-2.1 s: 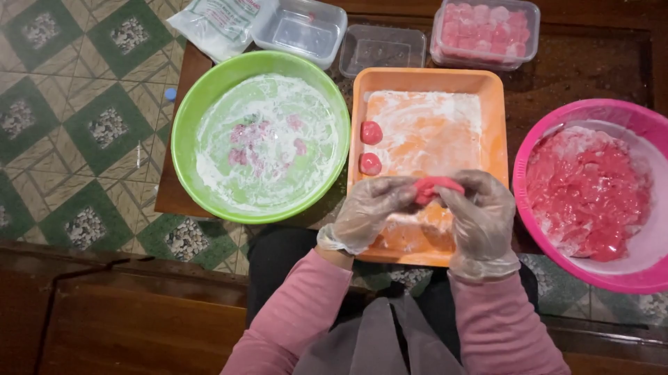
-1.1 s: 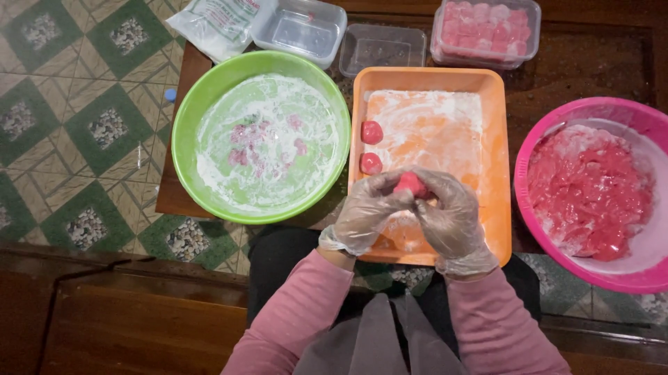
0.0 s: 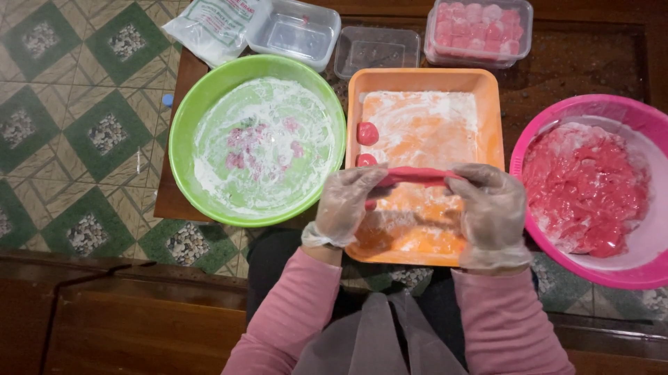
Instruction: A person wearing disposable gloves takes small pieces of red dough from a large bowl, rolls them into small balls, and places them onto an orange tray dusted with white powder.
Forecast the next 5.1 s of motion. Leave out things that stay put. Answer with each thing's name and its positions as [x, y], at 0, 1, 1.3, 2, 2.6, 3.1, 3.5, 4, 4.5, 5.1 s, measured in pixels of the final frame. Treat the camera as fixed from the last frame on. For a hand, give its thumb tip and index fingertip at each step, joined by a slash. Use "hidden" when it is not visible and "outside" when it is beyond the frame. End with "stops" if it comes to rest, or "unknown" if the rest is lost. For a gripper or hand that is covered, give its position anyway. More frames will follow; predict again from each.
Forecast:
small piece of red dough: [415, 175] [396, 206] [407, 195] [384, 178] [402, 201] [414, 196] [420, 177] [395, 193] [394, 201] [425, 191]
left hand: [387, 168]/[389, 168] [400, 190]/[400, 188] [392, 183]/[391, 183] [403, 192]/[388, 161] [402, 195]/[402, 196] [402, 200]/[402, 194] [389, 178]/[397, 174] [406, 193]/[410, 185] [415, 211]/[410, 198] [419, 217]/[409, 172]
right hand: [451, 187]/[460, 173] [399, 197]/[396, 189] [428, 197]/[434, 187] [396, 214]/[402, 167] [393, 209]/[397, 192] [430, 197]/[434, 187] [431, 189]/[436, 166] [388, 217]/[414, 156] [390, 206]/[397, 193] [429, 190]/[438, 175]

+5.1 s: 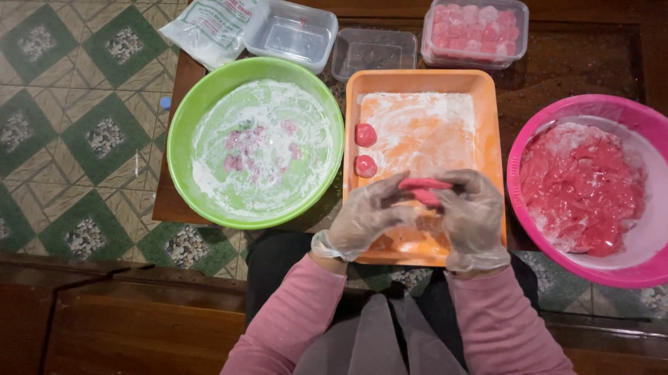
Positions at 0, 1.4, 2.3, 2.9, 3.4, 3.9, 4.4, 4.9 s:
small piece of red dough: [424, 190] [409, 176] [402, 202] [416, 190] [388, 187] [394, 197] [408, 189] [379, 177]
left hand: [418, 216]/[407, 172] [402, 187]/[404, 168] [404, 189]/[408, 199] [387, 182]/[394, 178] [404, 199]/[396, 167] [402, 198]/[394, 197] [392, 186]/[389, 184] [393, 192]/[381, 156]
right hand: [428, 189]/[437, 174] [407, 187]/[415, 162] [387, 207]/[387, 191] [442, 188]/[448, 174] [387, 218]/[388, 170] [387, 205]/[384, 189] [434, 193]/[440, 184] [384, 215]/[379, 197]

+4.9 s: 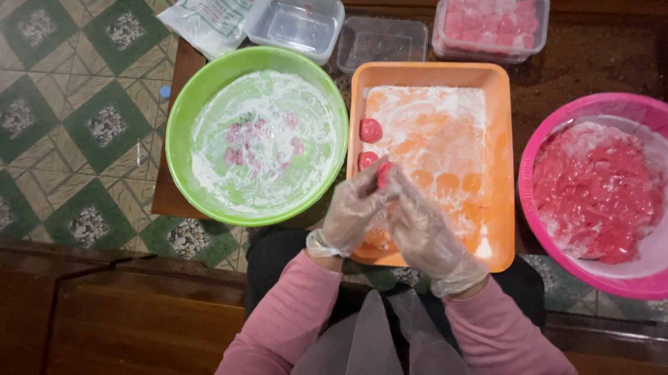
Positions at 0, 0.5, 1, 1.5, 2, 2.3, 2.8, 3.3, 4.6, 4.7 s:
small piece of red dough: [384, 175] [396, 199] [418, 186] [394, 191] [408, 200] [424, 191] [392, 185] [404, 207] [393, 191] [397, 201]
left hand: [398, 192]/[386, 153] [403, 194]/[404, 198] [414, 194]/[417, 188] [407, 191]/[410, 191] [414, 198]/[411, 205] [405, 187]/[408, 198] [422, 197]/[418, 183] [420, 203]/[425, 192] [400, 191]/[403, 183] [398, 199]/[403, 191]
right hand: [388, 215]/[383, 197] [394, 205]/[397, 195] [439, 177]/[442, 175] [408, 194]/[428, 164] [396, 210]/[399, 185] [435, 201]/[443, 181] [393, 199]/[390, 178] [383, 212]/[384, 191] [402, 201]/[416, 169] [378, 215]/[386, 184]

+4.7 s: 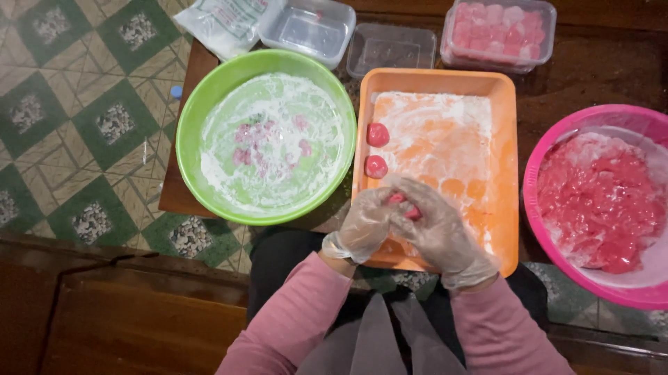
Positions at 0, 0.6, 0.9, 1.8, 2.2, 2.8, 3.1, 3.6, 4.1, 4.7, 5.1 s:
small piece of red dough: [403, 204] [408, 198] [407, 198] [417, 197] [421, 185] [406, 184] [411, 198] [421, 198] [423, 183] [392, 184] [395, 197]
left hand: [404, 203]/[408, 195] [406, 199]/[401, 168] [417, 207]/[411, 174] [407, 199]/[403, 184] [396, 178]/[392, 167] [401, 182]/[396, 167] [407, 190]/[405, 170] [410, 196]/[408, 185] [388, 174]/[393, 172] [394, 183]/[389, 162] [413, 198]/[414, 183]
right hand: [384, 217]/[393, 186] [403, 223]/[408, 186] [409, 203]/[415, 189] [433, 204]/[441, 187] [453, 184]/[461, 174] [434, 193]/[449, 168] [395, 200]/[404, 183] [424, 208]/[435, 192] [443, 186]/[466, 174] [426, 198]/[443, 167] [407, 206]/[401, 198]

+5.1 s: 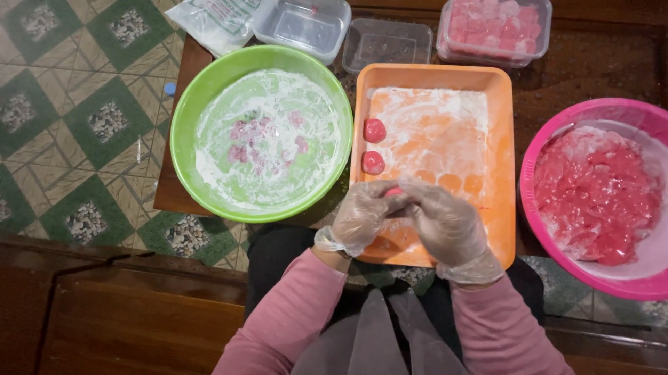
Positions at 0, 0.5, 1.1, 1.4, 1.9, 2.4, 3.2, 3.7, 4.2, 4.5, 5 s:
small piece of red dough: [394, 193] [421, 191] [389, 173] [401, 184] [394, 191] [418, 182] [405, 187] [401, 196] [412, 188] [402, 179] [395, 181]
left hand: [411, 193]/[413, 178] [392, 185]/[393, 178] [405, 180]/[393, 153] [408, 181]/[409, 176] [404, 190]/[409, 185] [382, 172]/[391, 172] [407, 183]/[414, 169] [414, 194]/[414, 192] [389, 178]/[395, 174] [420, 184]/[412, 160] [405, 179]/[406, 152]
right hand: [406, 201]/[400, 193] [451, 190]/[463, 179] [401, 211]/[403, 162] [401, 203]/[426, 158] [413, 202]/[407, 194] [449, 188]/[457, 174] [423, 193]/[441, 153] [404, 208]/[400, 200] [443, 180]/[451, 166] [404, 185]/[403, 171] [391, 193]/[405, 156]

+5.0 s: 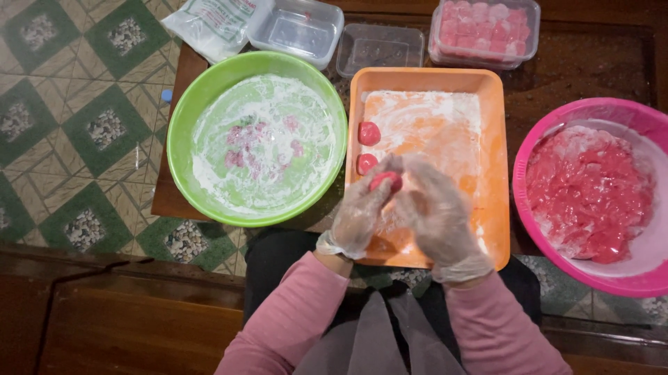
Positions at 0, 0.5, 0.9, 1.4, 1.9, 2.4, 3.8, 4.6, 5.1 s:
small piece of red dough: [386, 182] [390, 186] [393, 193] [411, 186] [384, 183] [397, 195] [407, 366] outside outside
left hand: [396, 179]/[396, 153] [405, 186]/[403, 173] [396, 189]/[392, 178] [385, 183]/[384, 175] [388, 178]/[386, 164] [412, 202]/[401, 178] [412, 374]/[411, 341] outside outside
right hand: [382, 194]/[395, 157] [399, 196]/[391, 188] [391, 202]/[393, 183] [433, 186]/[450, 171] [392, 197]/[387, 175] [382, 200]/[395, 188] outside outside outside

